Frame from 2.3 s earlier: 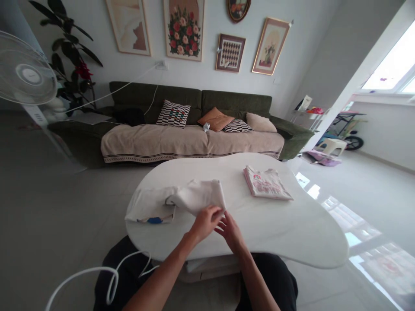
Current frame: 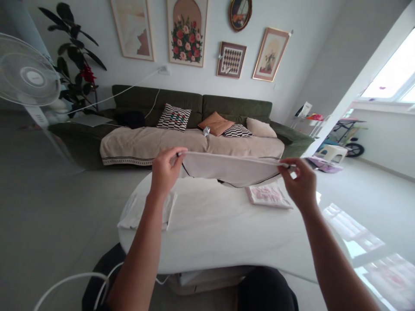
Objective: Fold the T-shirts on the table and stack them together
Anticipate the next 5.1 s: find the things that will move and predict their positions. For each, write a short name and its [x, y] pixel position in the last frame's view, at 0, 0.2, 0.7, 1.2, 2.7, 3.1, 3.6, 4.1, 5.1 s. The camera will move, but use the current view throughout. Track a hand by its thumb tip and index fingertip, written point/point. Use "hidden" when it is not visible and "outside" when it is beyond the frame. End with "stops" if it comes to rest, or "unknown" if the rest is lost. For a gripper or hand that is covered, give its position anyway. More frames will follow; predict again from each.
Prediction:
white jersey with navy number 7: [233, 169] [216, 188] [212, 214] [214, 214] [209, 213] [209, 211] [209, 213] stops
left hand: [184, 157]/[188, 153] [185, 210]/[192, 209] [200, 227]/[202, 217] [204, 215]/[203, 205] [187, 183]/[181, 178] [171, 180]/[167, 178] [200, 207]/[196, 196] [203, 218]/[201, 207] [198, 253]/[203, 249]
right hand: [280, 170]/[278, 164] [262, 217]/[259, 216] [250, 243]/[246, 236] [253, 220]/[250, 222] [213, 202]/[218, 194] [214, 198]/[218, 191] [214, 206]/[217, 196] [248, 222]/[249, 224] [261, 245]/[258, 246]

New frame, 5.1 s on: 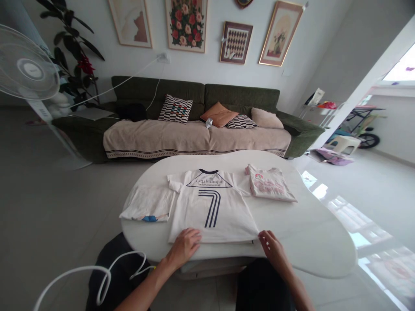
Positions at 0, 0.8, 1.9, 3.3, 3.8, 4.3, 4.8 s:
left hand: [198, 245]/[203, 241] [213, 212]/[213, 202] [214, 218]/[213, 200] [216, 216]/[214, 201] [187, 192]/[186, 191] [173, 176]/[170, 176] [171, 176]/[170, 177]
right hand: [262, 239]/[259, 240] [252, 218]/[250, 223] [223, 168]/[222, 167] [230, 211]/[232, 200] [182, 241]/[180, 229] [182, 234]/[176, 232] [168, 250]/[170, 240]

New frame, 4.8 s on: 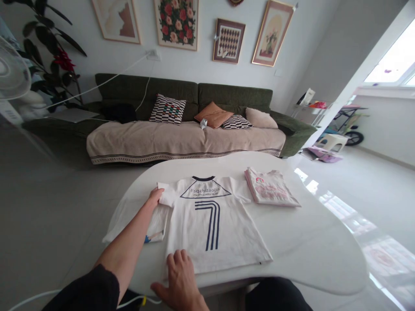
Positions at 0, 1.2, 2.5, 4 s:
left hand: [165, 185]/[163, 186] [201, 193]/[198, 185] [209, 209]/[206, 198] [208, 210]/[206, 202]
right hand: [163, 280]/[166, 266] [194, 260]/[198, 258] [243, 188]/[243, 190] [222, 246]/[223, 251]

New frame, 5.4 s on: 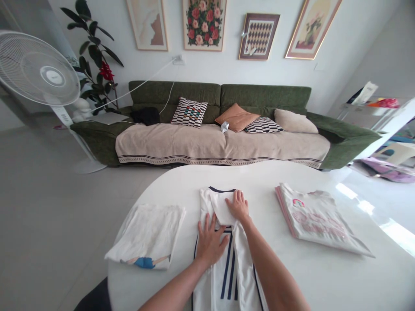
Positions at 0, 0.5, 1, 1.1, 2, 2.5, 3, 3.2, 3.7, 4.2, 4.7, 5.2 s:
white jersey with navy number 7: [226, 251] [226, 252] [228, 255] [226, 259] outside [231, 269] [232, 262] [232, 260] [229, 261] [230, 261] [232, 261] [229, 255]
left hand: [228, 237]/[227, 226] [228, 237]/[226, 226] [226, 248]/[217, 227] [224, 278]/[215, 248] outside [211, 235]/[213, 230] [213, 223]/[212, 219] [214, 223]/[212, 219] [211, 222]/[207, 214] [202, 275]/[199, 259] [207, 262]/[207, 241] [213, 237]/[212, 222]
right hand: [228, 198]/[236, 190] [224, 210]/[233, 200] [231, 261]/[238, 242] [238, 274]/[245, 251] outside [256, 241]/[246, 234] [252, 229]/[244, 225] [252, 228]/[243, 224] [247, 228]/[241, 217] unknown

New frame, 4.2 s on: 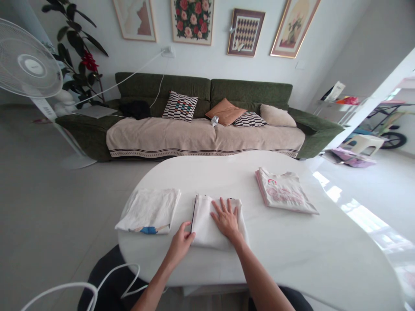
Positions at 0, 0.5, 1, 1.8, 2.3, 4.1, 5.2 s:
white jersey with navy number 7: [217, 222] [219, 223] [218, 219] [230, 199] [222, 237] [257, 227] [294, 189]
left hand: [196, 232]/[193, 223] [199, 224]/[199, 210] [204, 209]/[203, 199] [203, 205]/[205, 197] [205, 232]/[215, 226] [237, 222]/[234, 213] [250, 224]/[247, 212]

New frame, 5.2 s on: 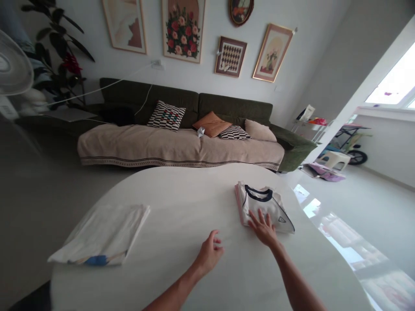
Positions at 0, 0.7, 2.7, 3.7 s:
white jersey with navy number 7: [266, 207] [250, 244] stops
white T-shirt with blue cartoon print: [106, 234] [104, 233] [188, 239] [179, 253]
left hand: [222, 248]/[219, 232] [131, 242]/[131, 231] [102, 176]/[104, 170] outside
right hand: [251, 221]/[250, 212] [204, 303]/[210, 275] unknown

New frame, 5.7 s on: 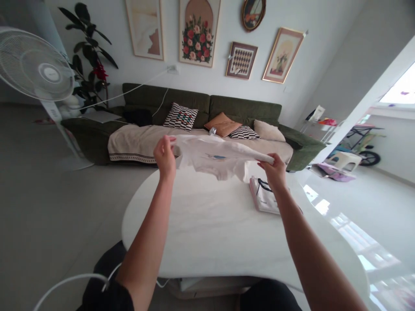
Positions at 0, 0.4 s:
white T-shirt with blue cartoon print: [217, 156] [207, 203]
left hand: [167, 143]/[174, 143] [173, 223]/[176, 222]
right hand: [260, 162]/[263, 160] [243, 224]/[243, 221]

